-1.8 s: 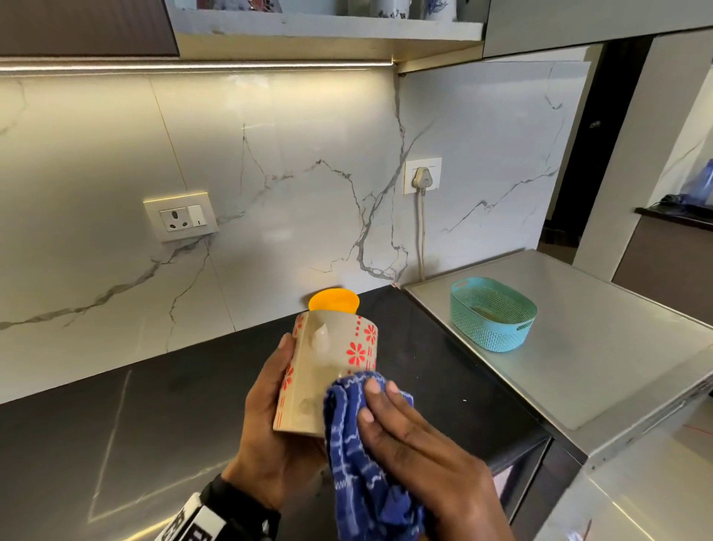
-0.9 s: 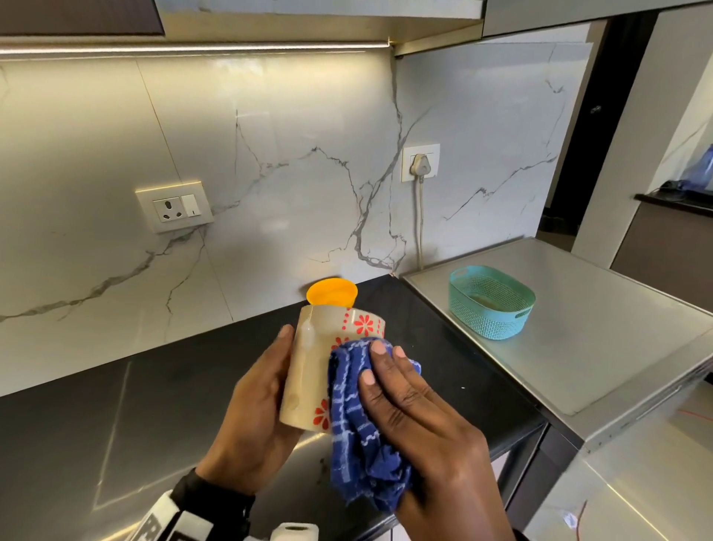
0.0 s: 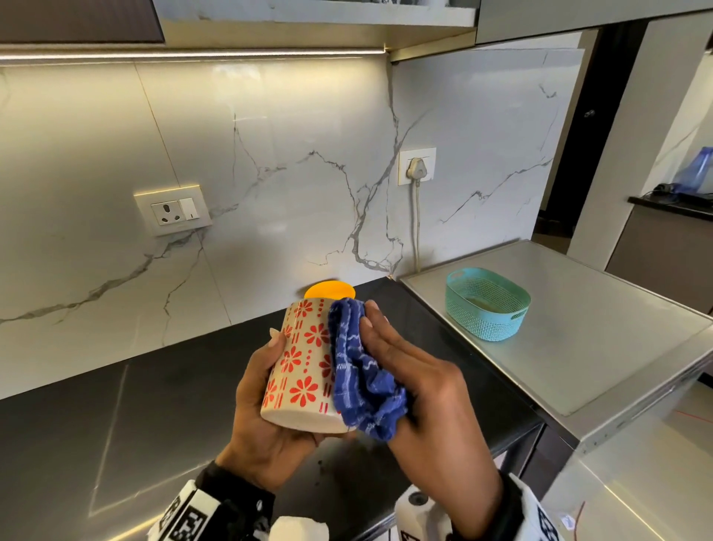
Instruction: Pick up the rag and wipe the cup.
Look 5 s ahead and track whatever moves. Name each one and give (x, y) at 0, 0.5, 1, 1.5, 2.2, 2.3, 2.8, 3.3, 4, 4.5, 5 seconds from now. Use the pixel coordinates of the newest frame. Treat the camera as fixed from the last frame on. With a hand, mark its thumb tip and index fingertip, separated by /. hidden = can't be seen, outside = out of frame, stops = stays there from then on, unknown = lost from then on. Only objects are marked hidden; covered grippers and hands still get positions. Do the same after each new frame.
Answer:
cream cup with red flowers: (311, 366) (312, 355) (312, 353) (317, 354) (326, 365) (329, 364) (361, 372) (385, 366) (399, 365) (365, 387) (356, 434)
blue checked rag: (362, 370) (360, 381) (366, 380) (367, 388) (380, 425) (381, 406) (466, 405) (390, 456) (391, 421) (513, 419) (453, 464)
left hand: (284, 347)/(334, 331) (283, 328)/(336, 329) (305, 328)/(352, 337) (307, 333)/(350, 334) (314, 343)/(371, 349) (323, 345)/(370, 348) (395, 427)/(354, 331) (410, 401)/(425, 344) (406, 396)/(384, 333) (379, 431)/(352, 342) (371, 470)/(346, 398)
right hand: (352, 397)/(360, 322) (358, 387)/(355, 323) (370, 396)/(371, 342) (372, 399)/(372, 344) (376, 420)/(373, 374) (379, 412)/(383, 357) (450, 399)/(456, 363) (390, 470)/(362, 427) (389, 495)/(374, 434) (525, 405)/(533, 383) (437, 479)/(451, 440)

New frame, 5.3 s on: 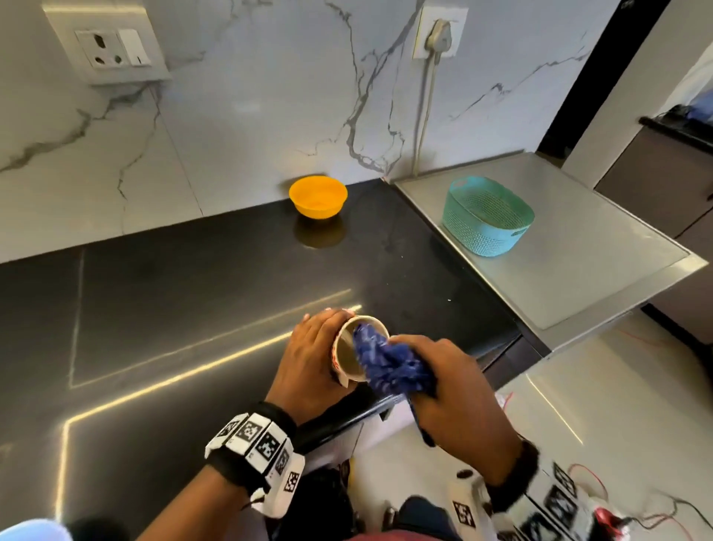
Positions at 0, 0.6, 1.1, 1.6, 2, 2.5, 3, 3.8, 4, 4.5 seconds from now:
cream cup with red flowers: (356, 349) (352, 353) (351, 366) (354, 365) (355, 363) (361, 367) (362, 366) (360, 367) (356, 360) (358, 359)
blue checked rag: (392, 364) (347, 384) (378, 377) (376, 366) (375, 357) (363, 381) (373, 388) (362, 371) stops
left hand: (366, 376)/(352, 315) (359, 385)/(347, 330) (360, 386)/(354, 336) (363, 383)/(356, 335) (362, 384)/(357, 335) (359, 393)/(354, 340) (363, 387)/(357, 340) (372, 385)/(370, 332) (364, 381)/(356, 332) (364, 382)/(354, 333)
right hand: (405, 385)/(385, 349) (351, 404)/(338, 369) (372, 370)/(381, 343) (382, 360)/(381, 340) (359, 378)/(372, 354) (372, 384)/(358, 373) (368, 376)/(363, 380) (357, 374)/(351, 375) (367, 364)/(361, 370) (357, 362)/(352, 366)

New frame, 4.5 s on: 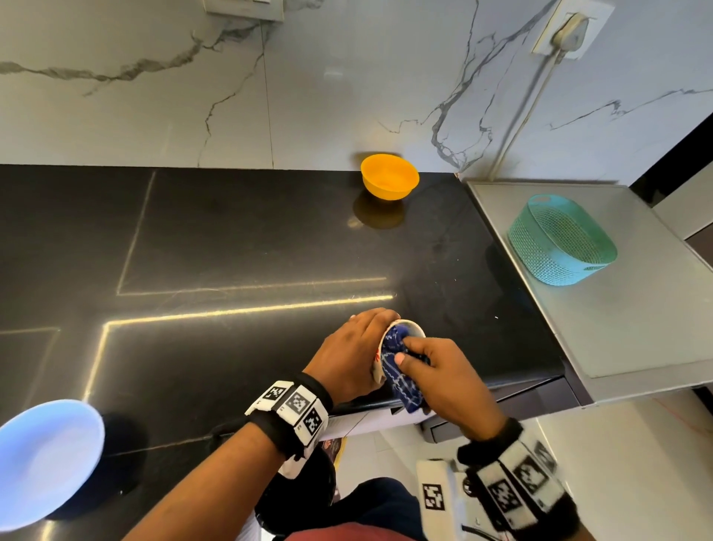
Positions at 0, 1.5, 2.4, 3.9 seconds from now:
cream cup with red flowers: (394, 348) (414, 339) (391, 345) (387, 355)
blue checked rag: (400, 363) (434, 338) (394, 348) (392, 349)
left hand: (395, 372)/(397, 321) (394, 369)/(434, 321) (391, 377)/(409, 316) (396, 381)/(402, 328)
right hand: (396, 351)/(389, 353) (437, 366)/(426, 356) (396, 367)/(389, 339) (394, 352)/(388, 350)

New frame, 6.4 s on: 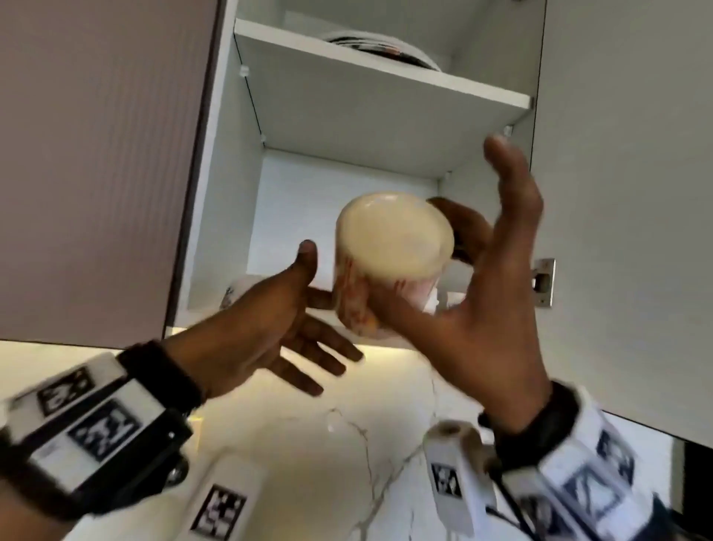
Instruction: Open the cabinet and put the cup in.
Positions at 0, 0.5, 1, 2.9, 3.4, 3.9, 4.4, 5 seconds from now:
cream cup with red flowers: (390, 262) (362, 245) (347, 278) (407, 296) (407, 296) (407, 296) hidden hidden
brown cabinet door with grey inner side: (629, 206) (629, 206) (629, 206) hidden hidden hidden (490, 146) (381, 176)
left hand: (322, 250)/(354, 303) (384, 244)/(364, 234) (362, 279)/(334, 270) unknown
right hand: (351, 270)/(463, 124) (343, 214)/(368, 161) (342, 245)/(335, 205) unknown

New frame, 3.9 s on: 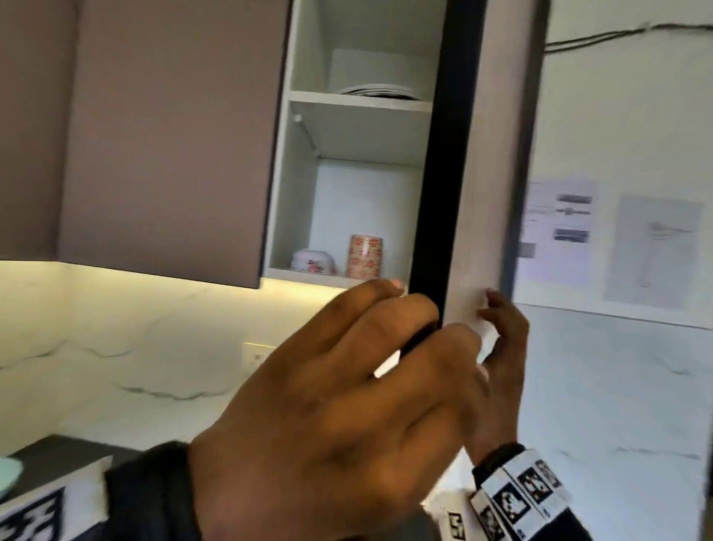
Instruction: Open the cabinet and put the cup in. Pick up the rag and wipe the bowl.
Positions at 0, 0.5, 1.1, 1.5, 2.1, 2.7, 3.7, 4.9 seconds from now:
brown cabinet door with grey inner side: (481, 156) (380, 182) (352, 192) (320, 199) (304, 188) hidden hidden hidden
left hand: (436, 374)/(431, 371) (224, 311)/(260, 270) (257, 305)/(275, 273) (268, 290)/(283, 269) (259, 312)/(280, 274) outside/(231, 536) outside unknown
right hand: (447, 359)/(480, 326) (354, 307)/(356, 282) (328, 299)/(345, 280) (330, 299)/(345, 279) (329, 308)/(346, 280) (285, 504)/(286, 487) outside unknown

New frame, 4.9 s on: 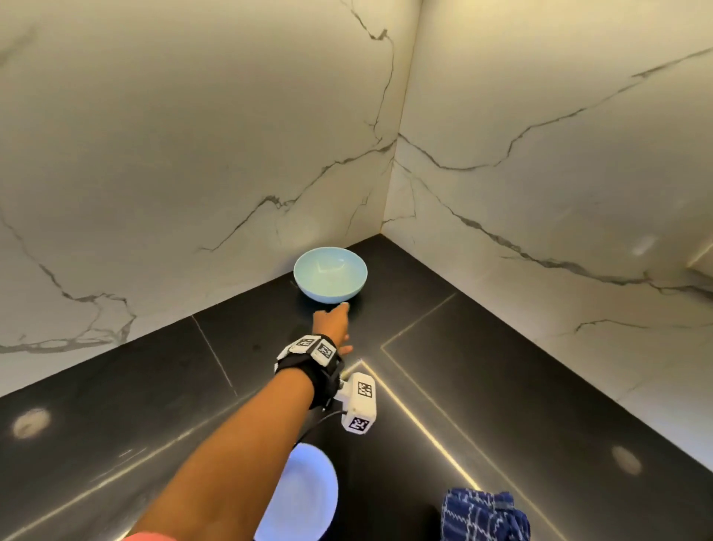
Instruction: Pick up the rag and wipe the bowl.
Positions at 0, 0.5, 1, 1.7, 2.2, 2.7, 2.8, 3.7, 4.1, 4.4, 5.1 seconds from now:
pale teal bowl: (331, 274) hidden hidden outside outside outside outside outside outside outside outside

